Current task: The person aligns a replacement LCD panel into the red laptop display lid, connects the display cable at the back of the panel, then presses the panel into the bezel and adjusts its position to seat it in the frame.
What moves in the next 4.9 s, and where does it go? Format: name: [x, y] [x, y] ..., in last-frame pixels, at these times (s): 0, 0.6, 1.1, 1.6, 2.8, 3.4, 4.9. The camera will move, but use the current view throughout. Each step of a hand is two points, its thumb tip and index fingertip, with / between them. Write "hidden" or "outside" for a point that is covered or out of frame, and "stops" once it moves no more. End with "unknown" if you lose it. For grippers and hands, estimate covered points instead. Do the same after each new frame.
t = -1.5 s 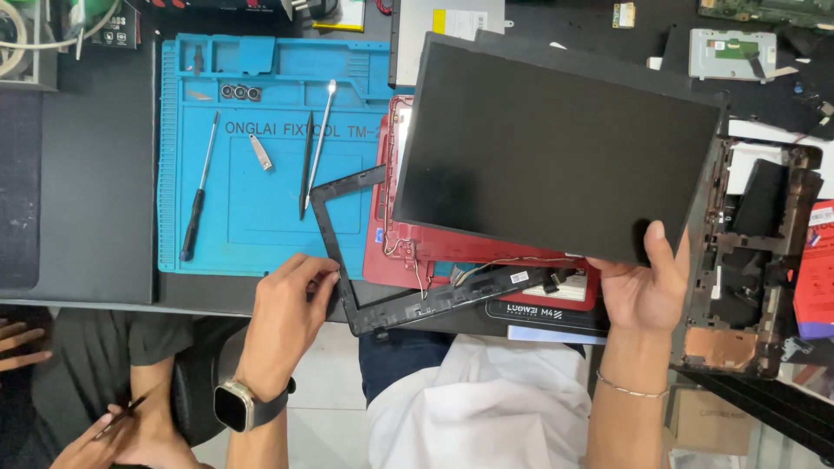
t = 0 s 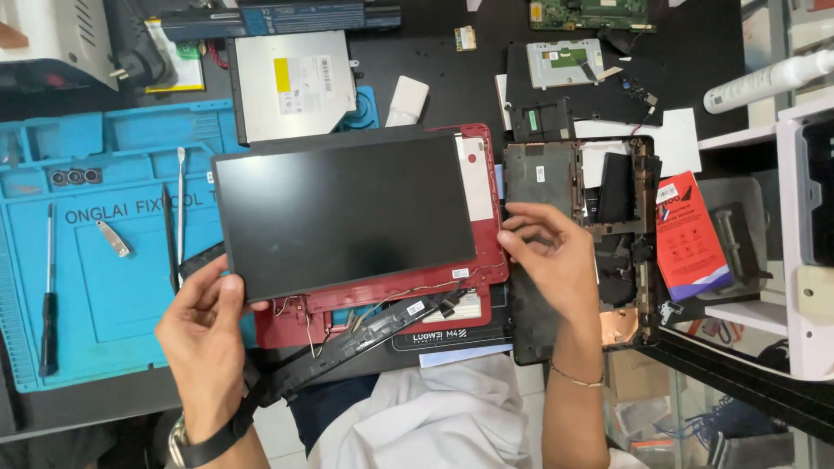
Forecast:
LCD panel: [344, 215] [373, 211] [373, 211] [372, 215] [372, 218] [371, 221] [367, 247]
red laptop display lid: [384, 280] [384, 280] [384, 280] [384, 280] [371, 230] [368, 230] [366, 250]
left hand: [234, 276]/[231, 255] [263, 266]/[260, 248] [269, 269]/[263, 251] [269, 271]/[265, 254] [287, 272]/[272, 267] [273, 277]/[240, 265] [251, 299]/[242, 298]
right hand: [503, 237]/[509, 208] [494, 217]/[496, 191] [489, 215]/[493, 193] [488, 216]/[492, 197] [484, 216]/[488, 196] [490, 206]/[490, 190] [507, 220]/[493, 205]

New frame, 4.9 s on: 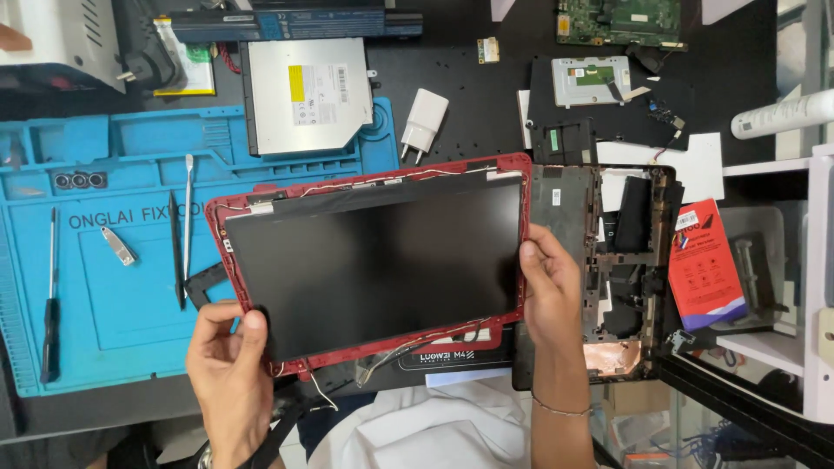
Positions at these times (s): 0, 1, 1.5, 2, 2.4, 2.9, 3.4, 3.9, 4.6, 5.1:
LCD panel: [378, 267] [382, 261] [381, 261] [381, 260] [381, 258] [377, 260] [387, 185] [572, 245] [386, 313] [341, 266]
left hand: [257, 316]/[247, 314] [253, 303]/[261, 291] [261, 301]/[263, 291] [287, 302]/[257, 277] [301, 295]/[266, 274] [281, 306]/[249, 277] [299, 321]/[279, 288] [402, 448]/[405, 359] [198, 315]/[271, 280] [223, 313]/[239, 289]
right hand: [526, 245]/[511, 227] [524, 238]/[506, 224] [520, 239]/[502, 226] [494, 249]/[499, 215] [484, 245]/[498, 225] [487, 245]/[507, 219] [468, 278]/[475, 205] [513, 205]/[442, 230] [382, 241]/[398, 246] [472, 196]/[466, 186]

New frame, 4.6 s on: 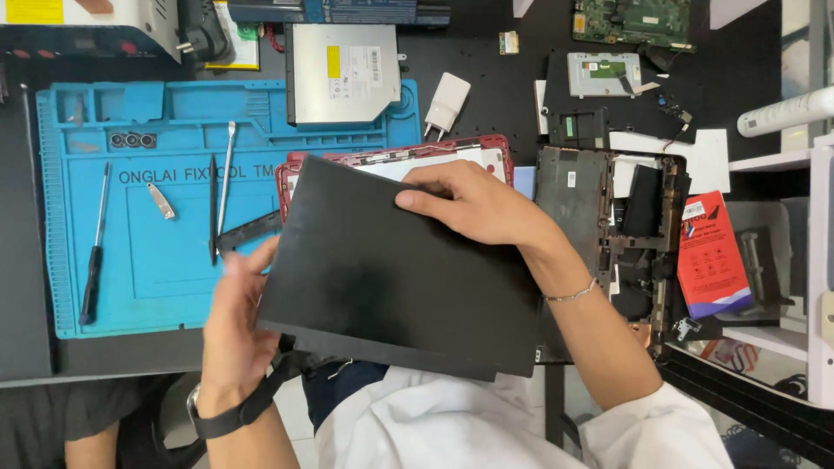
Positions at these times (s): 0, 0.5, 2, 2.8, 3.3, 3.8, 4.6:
LCD panel: [401, 271] [360, 229] [389, 225] [388, 230] [393, 244] stops
red laptop display lid: [397, 169] [397, 169] [400, 224] [397, 229] [396, 232] stops
left hand: [229, 260]/[294, 240] [248, 267]/[263, 249] [299, 261]/[307, 248] [298, 267]/[305, 257] [301, 275]/[309, 263] stops
right hand: [401, 200]/[414, 210] [484, 168]/[477, 162] [522, 236]/[517, 210] [517, 238]/[517, 210] stops

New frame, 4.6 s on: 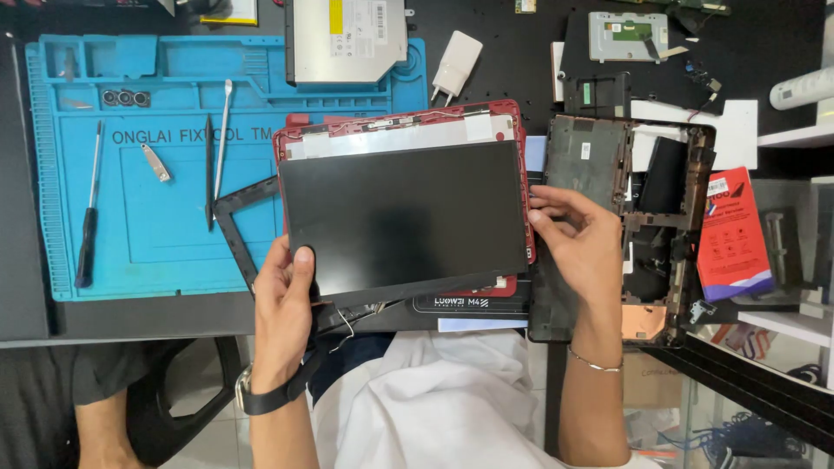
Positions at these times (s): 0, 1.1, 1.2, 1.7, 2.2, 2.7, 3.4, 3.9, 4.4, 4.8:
LCD panel: [404, 221] [406, 198] [408, 221] [421, 275] [389, 197] [392, 196] [396, 197] [401, 198] [367, 161] [385, 187]
red laptop display lid: [403, 208] [406, 199] [406, 199] [406, 199] [406, 199] [406, 199] [406, 199] [405, 198] [364, 161] [379, 182]
black screen bezel: [232, 228] [232, 228] [232, 228] [232, 228] [232, 228] [232, 228] [232, 228] [232, 228] [351, 374] [337, 368]
left hand: [306, 250]/[318, 236] [290, 252]/[283, 233] [288, 256]/[283, 232] [322, 284]/[310, 261] [294, 247]/[289, 235] [297, 245]/[292, 232] [307, 230]/[291, 219] [312, 221]/[272, 204] [310, 275]/[256, 246] [304, 346]/[349, 338]
right hand: [533, 216]/[534, 189] [520, 224]/[530, 210] [519, 229]/[529, 215] [526, 238]/[521, 219] [505, 207]/[519, 171] [510, 207]/[525, 174] [505, 215]/[526, 184] [511, 207]/[532, 191] [465, 97]/[468, 72] [415, 53]/[399, 34]

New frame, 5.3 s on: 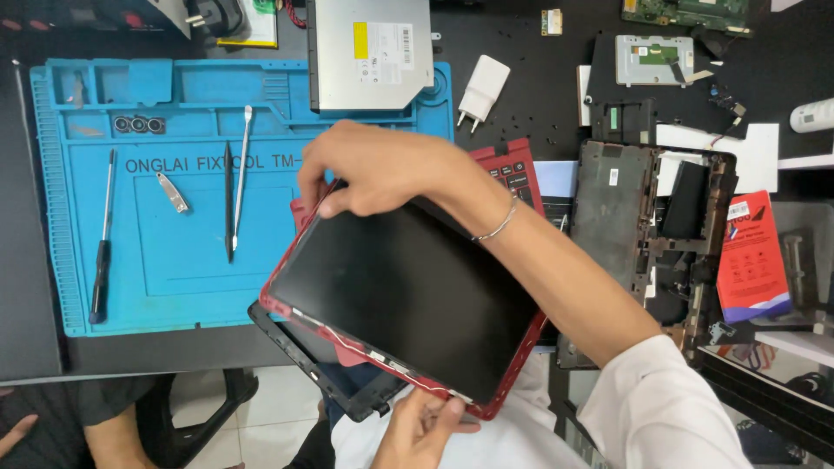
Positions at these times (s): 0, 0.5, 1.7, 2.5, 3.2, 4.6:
LCD panel: [404, 297] [411, 300] [408, 286] [422, 270] [416, 275] [358, 100]
red laptop display lid: [404, 297] [413, 297] [411, 284] [421, 271] [415, 273] [413, 271]
display cable with connector: hidden hidden hidden [463, 179] hidden [478, 166]
left hand: [453, 398]/[462, 367] [488, 382]/[491, 367] [365, 359]/[304, 305] [365, 347]/[366, 288] [351, 326]/[307, 286] [256, 170]/[246, 179]
right hand: [327, 217]/[313, 211] [351, 286]/[322, 253] [476, 273]/[507, 221] [461, 185]/[452, 170] [503, 273]/[551, 225] [482, 182]/[491, 154]

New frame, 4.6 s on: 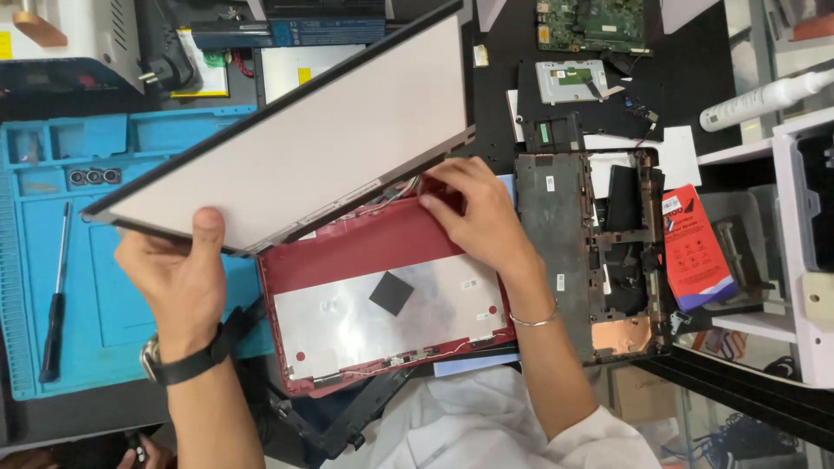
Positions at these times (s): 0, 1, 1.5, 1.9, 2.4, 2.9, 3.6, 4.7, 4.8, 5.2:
LCD panel: [306, 141] [296, 116] [310, 125] stops
display cable with connector: [420, 186] [400, 195] stops
left hand: [214, 209]/[208, 220] [189, 156]/[192, 141] [206, 158]/[215, 148] stops
right hand: [426, 200]/[429, 174] [406, 201]/[401, 189] [399, 199]/[404, 194] [400, 199]/[404, 194] [399, 202]/[405, 197] [399, 199]/[402, 193] stops

